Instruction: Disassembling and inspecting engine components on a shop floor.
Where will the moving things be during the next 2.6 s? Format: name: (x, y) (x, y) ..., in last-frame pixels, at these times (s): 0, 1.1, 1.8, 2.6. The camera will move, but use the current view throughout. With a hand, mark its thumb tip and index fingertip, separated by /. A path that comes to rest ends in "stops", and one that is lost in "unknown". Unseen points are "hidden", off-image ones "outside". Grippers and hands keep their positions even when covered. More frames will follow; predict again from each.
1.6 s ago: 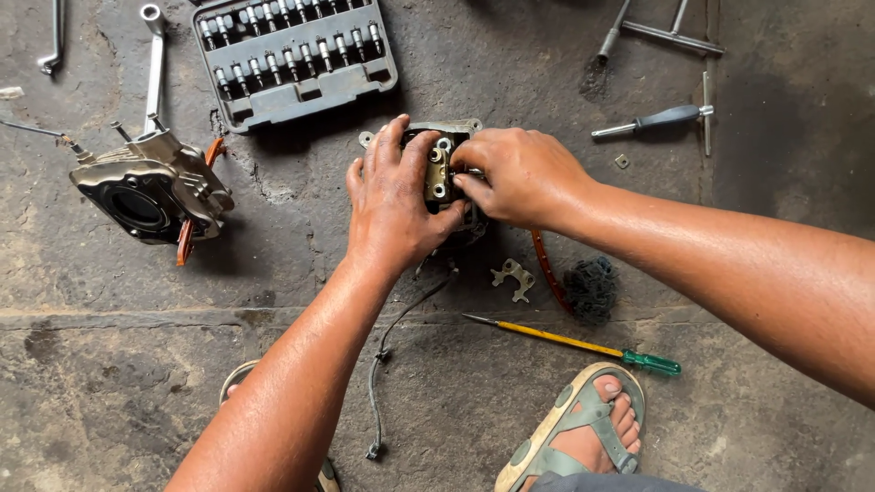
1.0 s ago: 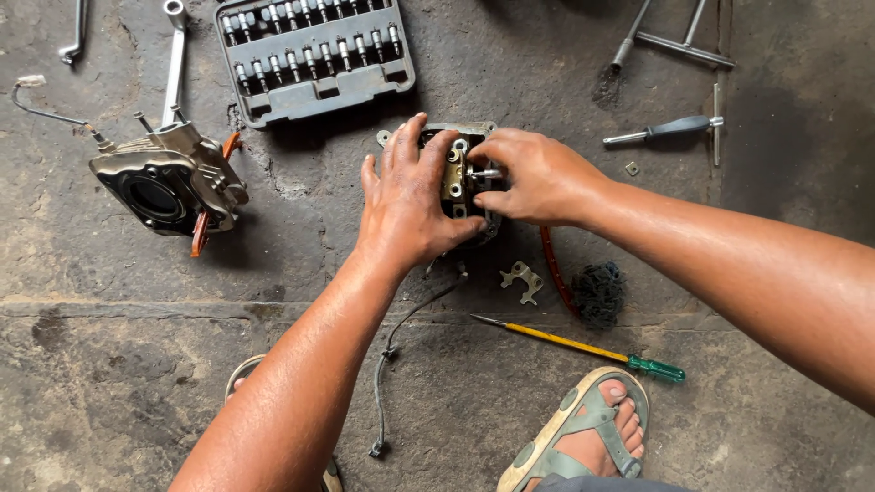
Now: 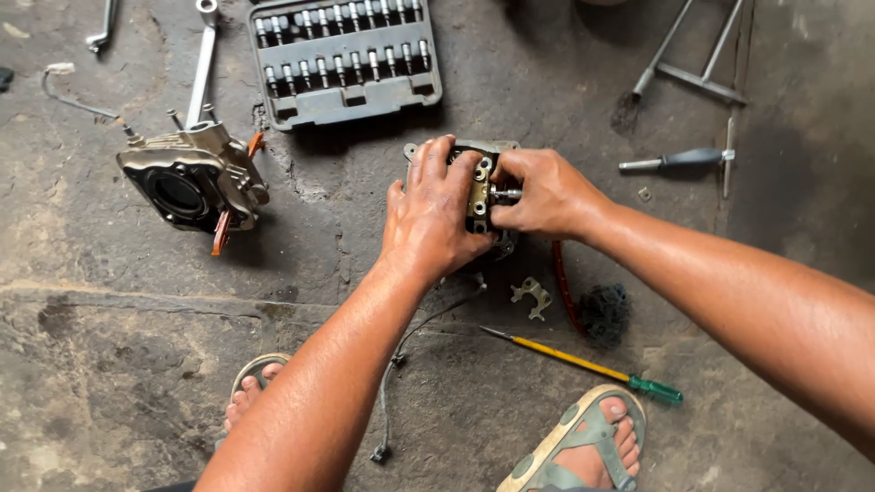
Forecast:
left hand: (483, 243)/(473, 150) (444, 231)/(479, 132) (442, 234)/(483, 134) (441, 163)/(455, 136)
right hand: (497, 210)/(500, 184) (590, 240)/(585, 200) (624, 315)/(620, 291) (595, 272)/(597, 251)

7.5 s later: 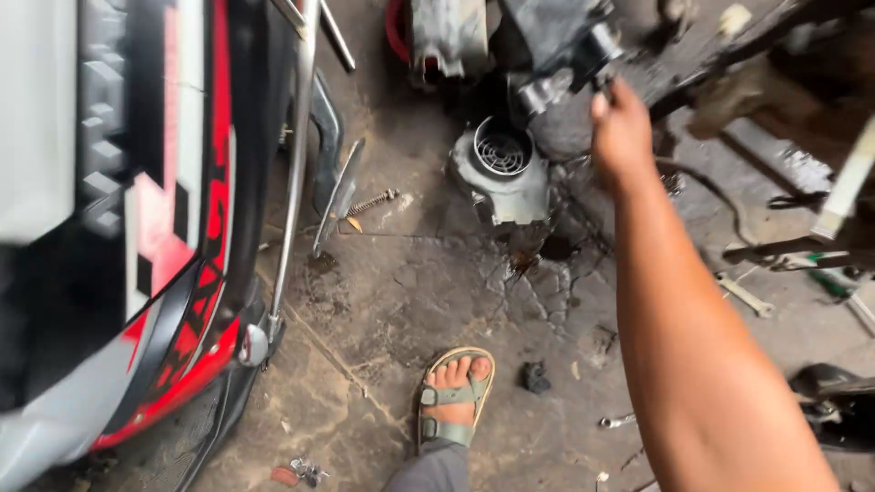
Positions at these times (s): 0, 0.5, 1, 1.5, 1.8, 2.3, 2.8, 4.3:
yellow-handled pliers: hidden hidden (678, 330) hidden hidden hidden outside hidden
right hand: (592, 105)/(596, 90) (601, 122)/(601, 102) (649, 343)/(641, 338) unknown

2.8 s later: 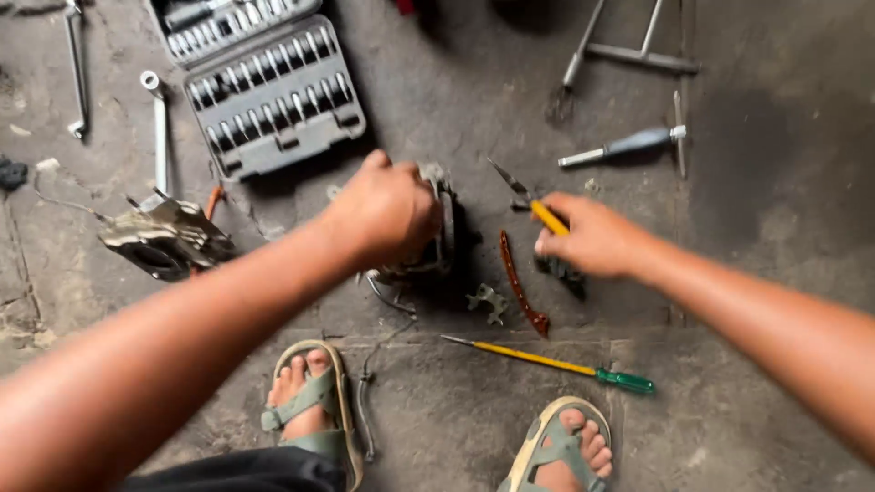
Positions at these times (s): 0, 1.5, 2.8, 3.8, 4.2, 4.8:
yellow-handled pliers: (533, 204) hidden (457, 241) stops
silver bolt: (401, 186) (401, 186) (386, 219) (383, 225) (387, 223) (389, 220)
engine cylinder head: (427, 225) (375, 241) (339, 234) stops
left hand: (422, 231)/(411, 228) (376, 265)/(382, 197) (361, 249)/(367, 219) (361, 253)/(370, 218) (360, 252)/(366, 217) (360, 252)/(354, 211)
right hand: (538, 245)/(535, 219) (409, 224)/(419, 190) (394, 222)/(409, 220) (395, 231)/(405, 225) (405, 231)/(408, 209) (395, 214)/(422, 229)

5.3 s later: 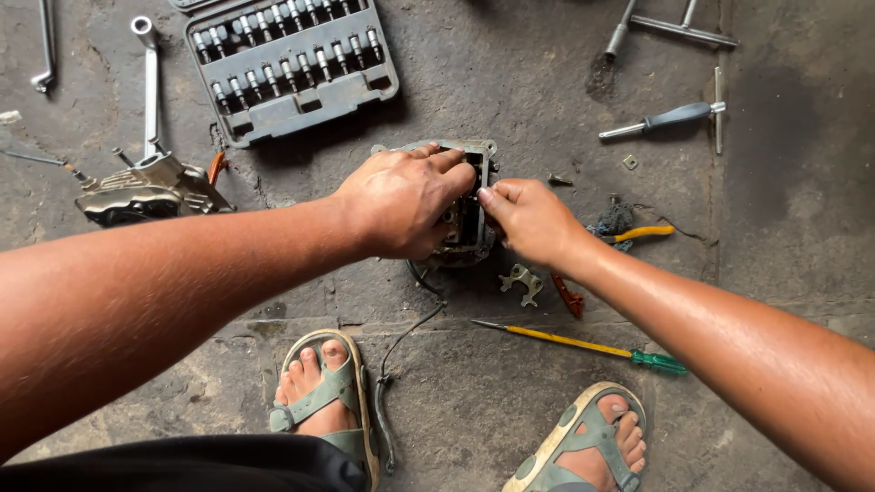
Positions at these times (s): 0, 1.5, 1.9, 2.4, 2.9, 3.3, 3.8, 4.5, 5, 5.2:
right hand: (480, 193)/(496, 223) (484, 194)/(492, 225) (484, 190)/(496, 203) (488, 180)/(493, 227) (479, 199)/(494, 212) (483, 185)/(491, 223) (478, 201)/(485, 214) (480, 196)/(493, 205) (485, 188)/(493, 221) (479, 197)/(491, 212)

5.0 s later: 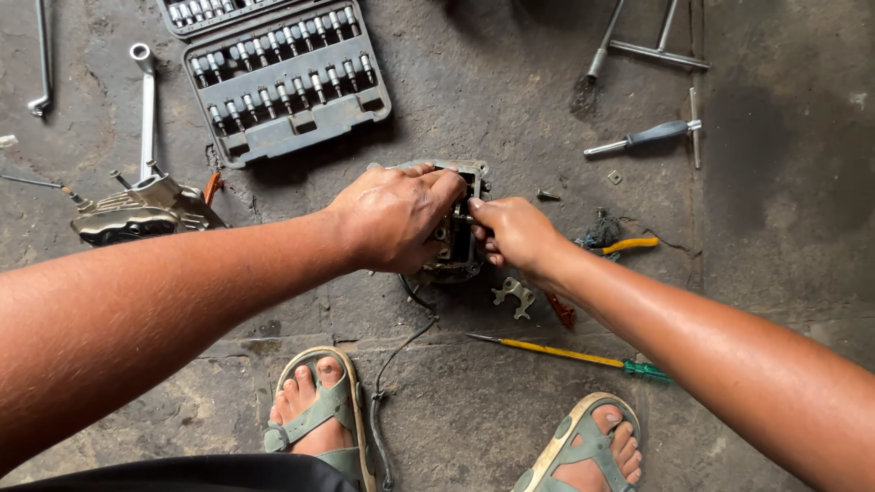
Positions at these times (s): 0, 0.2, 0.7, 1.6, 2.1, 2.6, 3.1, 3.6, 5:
T-handle socket driver with dark grip: (654, 134) (654, 134) (654, 134) (656, 135) (650, 161) stops
left hand: (437, 245)/(446, 199) (437, 248)/(445, 199) (437, 246)/(442, 205) (433, 246)/(444, 197) (445, 251)/(444, 172) (447, 250)/(450, 185) stops
right hand: (472, 204)/(480, 236) (467, 212)/(479, 227) (469, 206)/(480, 226) (687, 169)/(670, 120) (650, 185)/(656, 152) (505, 250)/(516, 218) (465, 265)/(487, 252) (465, 265)/(482, 252) (462, 265)/(495, 258)

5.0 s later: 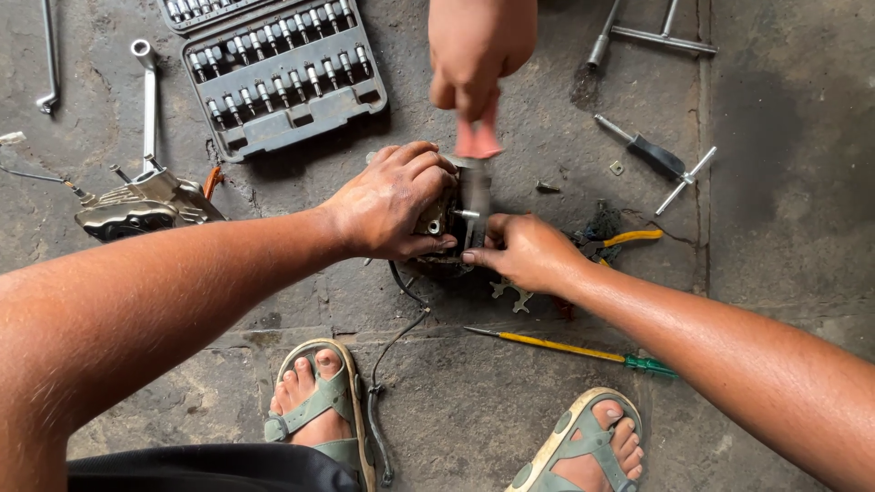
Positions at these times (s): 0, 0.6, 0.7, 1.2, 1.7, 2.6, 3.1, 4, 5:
yellow-handled pliers: (608, 245) (608, 245) (608, 245) (608, 245) (608, 245) (608, 245) (608, 245) (635, 272) (555, 227)
silver bolt: (468, 215) (466, 213) (466, 214) (462, 214) (458, 215) (593, 148) (586, 155) (573, 169) (573, 169)
right hand: (466, 261)/(500, 253) (497, 234)/(486, 192) (492, 236)/(482, 195) (473, 216)/(470, 220) (465, 214)/(468, 220) (591, 153)/(596, 149) (552, 205)/(559, 186) (632, 320)/(618, 258) (528, 277)/(502, 216)

